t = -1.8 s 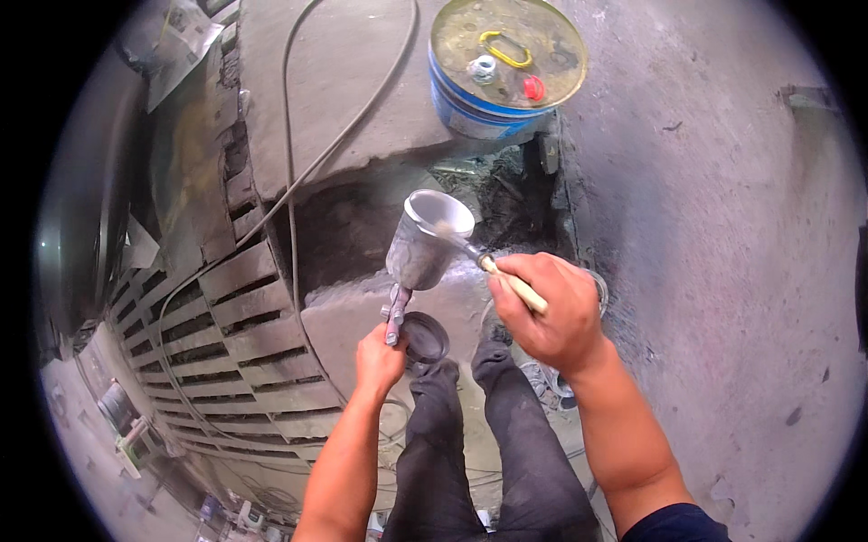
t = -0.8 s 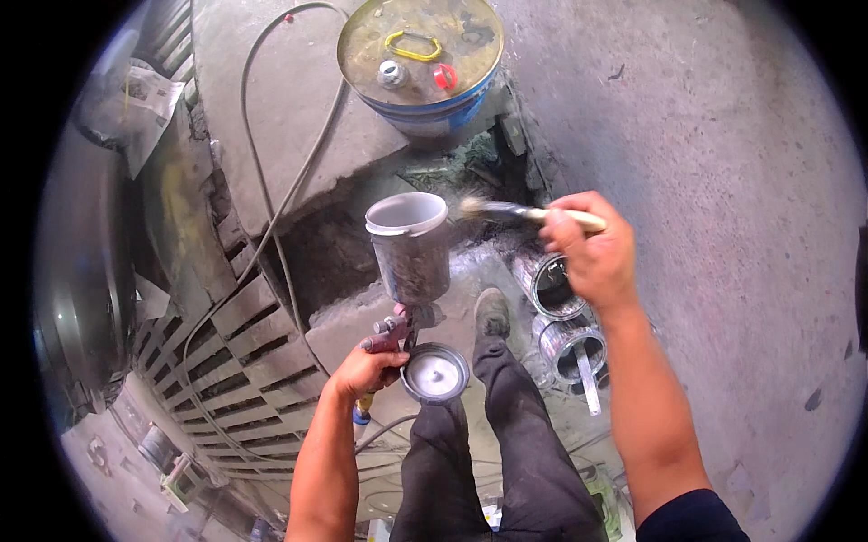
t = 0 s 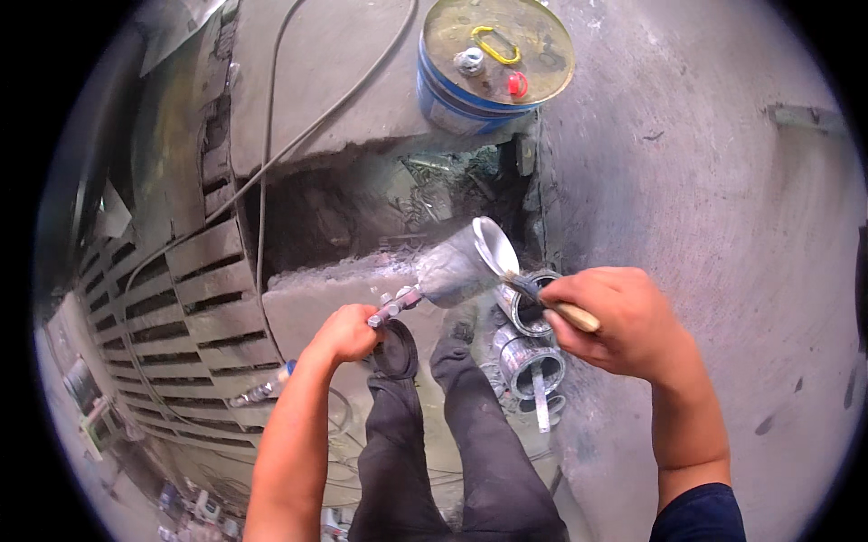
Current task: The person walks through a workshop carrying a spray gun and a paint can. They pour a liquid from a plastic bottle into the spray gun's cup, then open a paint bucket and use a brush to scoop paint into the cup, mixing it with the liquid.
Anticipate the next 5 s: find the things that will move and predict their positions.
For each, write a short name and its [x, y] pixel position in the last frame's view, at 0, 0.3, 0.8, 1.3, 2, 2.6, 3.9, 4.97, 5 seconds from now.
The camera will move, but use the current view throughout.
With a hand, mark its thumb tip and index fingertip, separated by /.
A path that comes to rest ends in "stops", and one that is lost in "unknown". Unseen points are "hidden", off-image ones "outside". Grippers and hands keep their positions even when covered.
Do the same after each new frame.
spray gun with paint cup: [441, 278] [452, 296] [443, 308] [449, 313] [430, 322] [403, 320] [417, 296] [427, 319] [427, 319]
wooden-handled paintbrush: [545, 298] [502, 220] [480, 296] [501, 249] [555, 246] [578, 255] [595, 280] [579, 275] [572, 271]
round gray cup lid: [395, 351] [396, 357] [386, 360] [390, 350] hidden hidden [404, 387] stops
left hand: [379, 336]/[374, 332] [383, 338]/[384, 337] [376, 341]/[375, 342] [381, 336]/[375, 336] [366, 339]/[359, 337] [350, 333]/[351, 328] [382, 363]/[376, 361] stops
right hand: [557, 318]/[553, 298] [498, 231]/[511, 217] [469, 309]/[495, 291] [491, 249]/[512, 240] [562, 206]/[570, 213] [603, 222]/[596, 234] [634, 279]/[625, 280] [602, 265]/[594, 264] [592, 268]/[583, 268]

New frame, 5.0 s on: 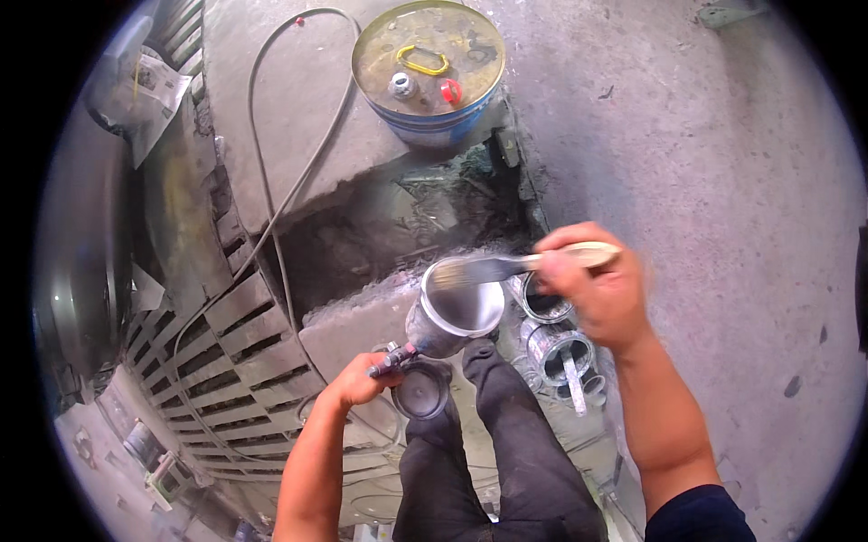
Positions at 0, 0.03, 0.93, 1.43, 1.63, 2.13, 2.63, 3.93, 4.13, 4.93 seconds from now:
spray gun with paint cup: [434, 328] [435, 328] [410, 311] [402, 313] [400, 310] [397, 303] [401, 299] [384, 268] [391, 235] [380, 266]
wooden-handled paintbrush: [522, 264] [509, 263] [491, 292] [442, 303] [447, 323] [483, 287] [501, 335] [500, 334] [517, 339] [528, 341]
round gray cup lid: [420, 392] [420, 391] [398, 354] [385, 344] [381, 342] [379, 336] [384, 333] [454, 343] [472, 349] [486, 348]
left hand: [401, 378]/[397, 380] [400, 378]/[396, 379] [373, 353]/[372, 351] [362, 345]/[361, 341] [359, 343]/[358, 339] [357, 339]/[357, 333] [359, 333]/[362, 327] [399, 331]/[392, 324] [401, 301]/[390, 285] [386, 319]/[377, 311]
right hand: [541, 250]/[539, 249] [526, 256]/[524, 256] [503, 313]/[497, 298] [461, 319]/[450, 307] [461, 341]/[445, 325] [522, 308]/[507, 294] [529, 349]/[519, 331] [474, 356]/[480, 343] [488, 361]/[496, 348] [502, 359]/[509, 346]

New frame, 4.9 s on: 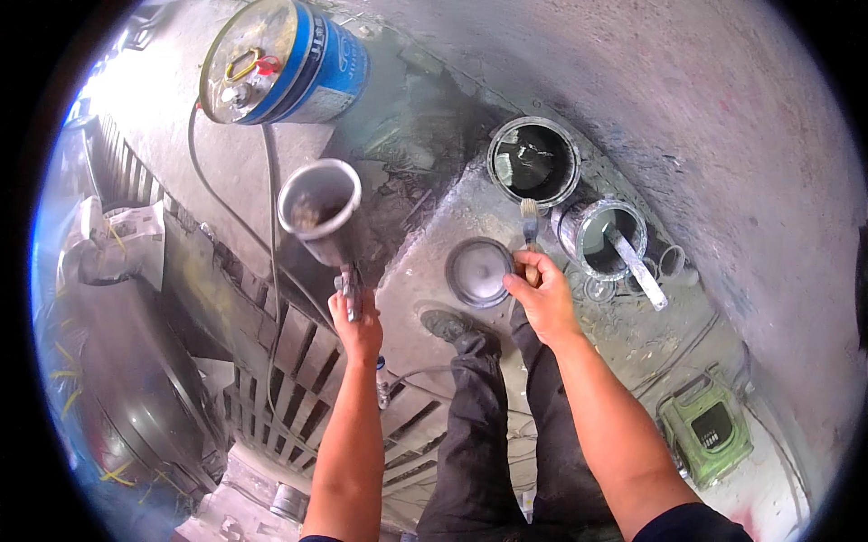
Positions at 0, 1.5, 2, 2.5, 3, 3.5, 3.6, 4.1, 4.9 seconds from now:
spray gun with paint cup: [335, 244] [345, 321] [340, 321] [286, 281] [275, 281] [285, 261] [288, 253] [300, 241] [325, 222]
wooden-handled paintbrush: [530, 240] [407, 191] [402, 195] [408, 224] [418, 237] [396, 261] [372, 276] [397, 303] [408, 272]
round gray cup lid: [480, 272] [365, 243] [363, 249] [370, 276] [365, 272] [386, 268] [390, 265] [397, 270] [411, 275]
left hand: [367, 291]/[358, 288] [365, 391]/[361, 394] [369, 368]/[366, 370] [353, 311]/[358, 313] [345, 307]/[354, 310] [361, 297]/[366, 301] [365, 294]/[372, 301] [373, 292]/[373, 299] [378, 288]/[380, 290]
right hand: [504, 277]/[512, 257] [387, 243]/[397, 217] [386, 246]/[394, 223] [391, 277]/[402, 248] [437, 241]/[439, 218] [398, 268]/[403, 258] [365, 282]/[369, 267] [397, 311]/[404, 299] [410, 271]/[422, 268]

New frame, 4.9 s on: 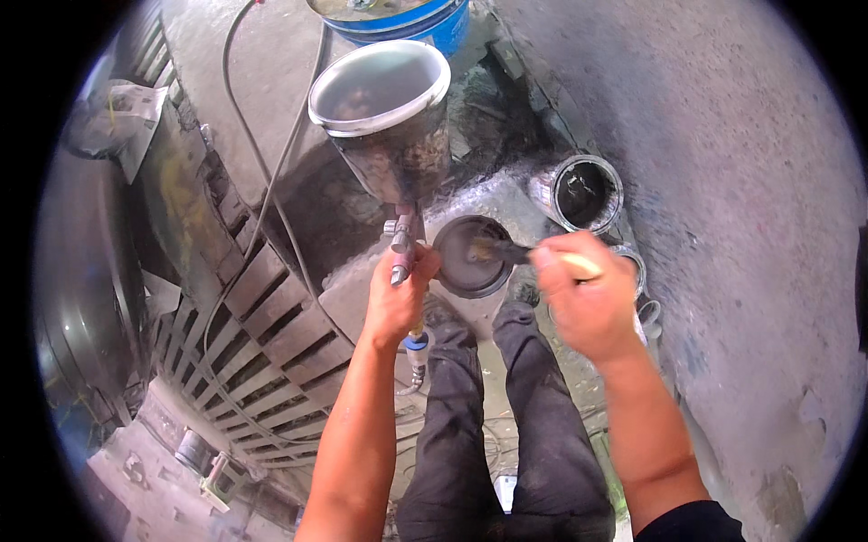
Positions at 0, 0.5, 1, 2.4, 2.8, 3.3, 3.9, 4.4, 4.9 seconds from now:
spray gun with paint cup: [400, 169] [400, 167] [407, 167] [409, 159] [399, 160] [394, 174] [427, 169] [383, 161] [375, 181]
wooden-handled paintbrush: [532, 256] [536, 262] [514, 282] [493, 316] [492, 326] [511, 279] [513, 278] [486, 293] [506, 302]
round gray cup lid: [473, 256] [474, 259] [475, 261] [470, 278] [468, 278] [462, 267] [463, 273] [465, 276] [457, 266]
left hand: [436, 258]/[432, 260] [435, 260]/[431, 263] [438, 260]/[433, 261] [432, 261]/[425, 269] [427, 261]/[425, 265] [423, 262]/[418, 264] [432, 264]/[425, 265] [423, 259]/[419, 266] [418, 262]/[413, 267]
right hand: [538, 257]/[544, 257] [537, 265]/[542, 264] [516, 275]/[522, 274] [508, 329]/[493, 316] [517, 342]/[501, 332] [516, 290]/[514, 286] [514, 296]/[534, 287] [508, 321]/[494, 299] [519, 312]/[517, 300]

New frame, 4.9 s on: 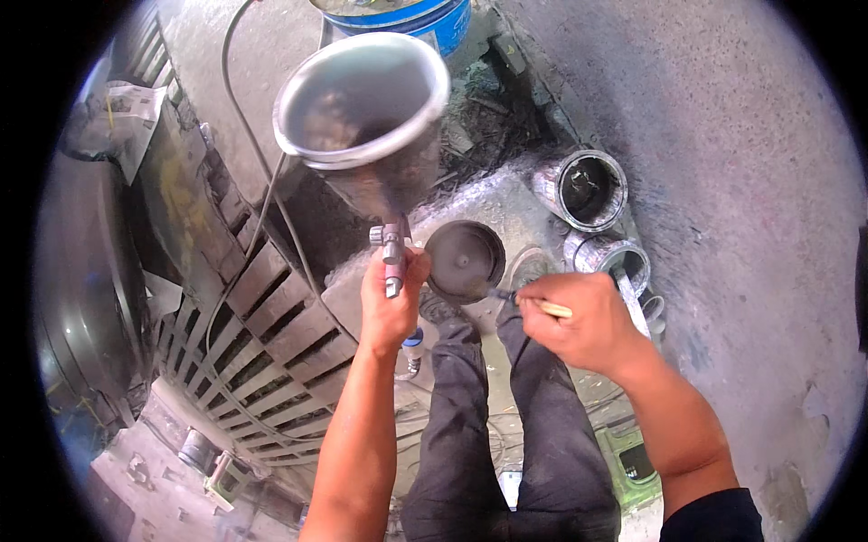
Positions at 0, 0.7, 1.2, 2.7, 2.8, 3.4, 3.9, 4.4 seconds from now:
spray gun with paint cup: [380, 176] [370, 181] [363, 185] [385, 157] [373, 157] [407, 174] [348, 201] [292, 209]
wooden-handled paintbrush: [515, 298] [507, 269] [500, 293] [483, 316] [487, 309] [512, 255] [503, 285] [551, 121]
round gray cup lid: [464, 262] [455, 262] [464, 256] [465, 272] [464, 273] [463, 260] [449, 262] [408, 248]
left hand: [425, 258]/[420, 263] [416, 261]/[408, 268] [421, 260]/[413, 267] [425, 257]/[418, 263] [422, 258]/[417, 264] [429, 257]/[420, 264] [412, 264]/[407, 271] [368, 261]/[371, 271]
right hand: [528, 308]/[526, 296] [519, 285]/[516, 271] [510, 305]/[505, 293] [507, 334]/[495, 317] [513, 326]/[495, 310] [507, 263]/[520, 256] [511, 295]/[516, 293] [580, 138]/[570, 132]

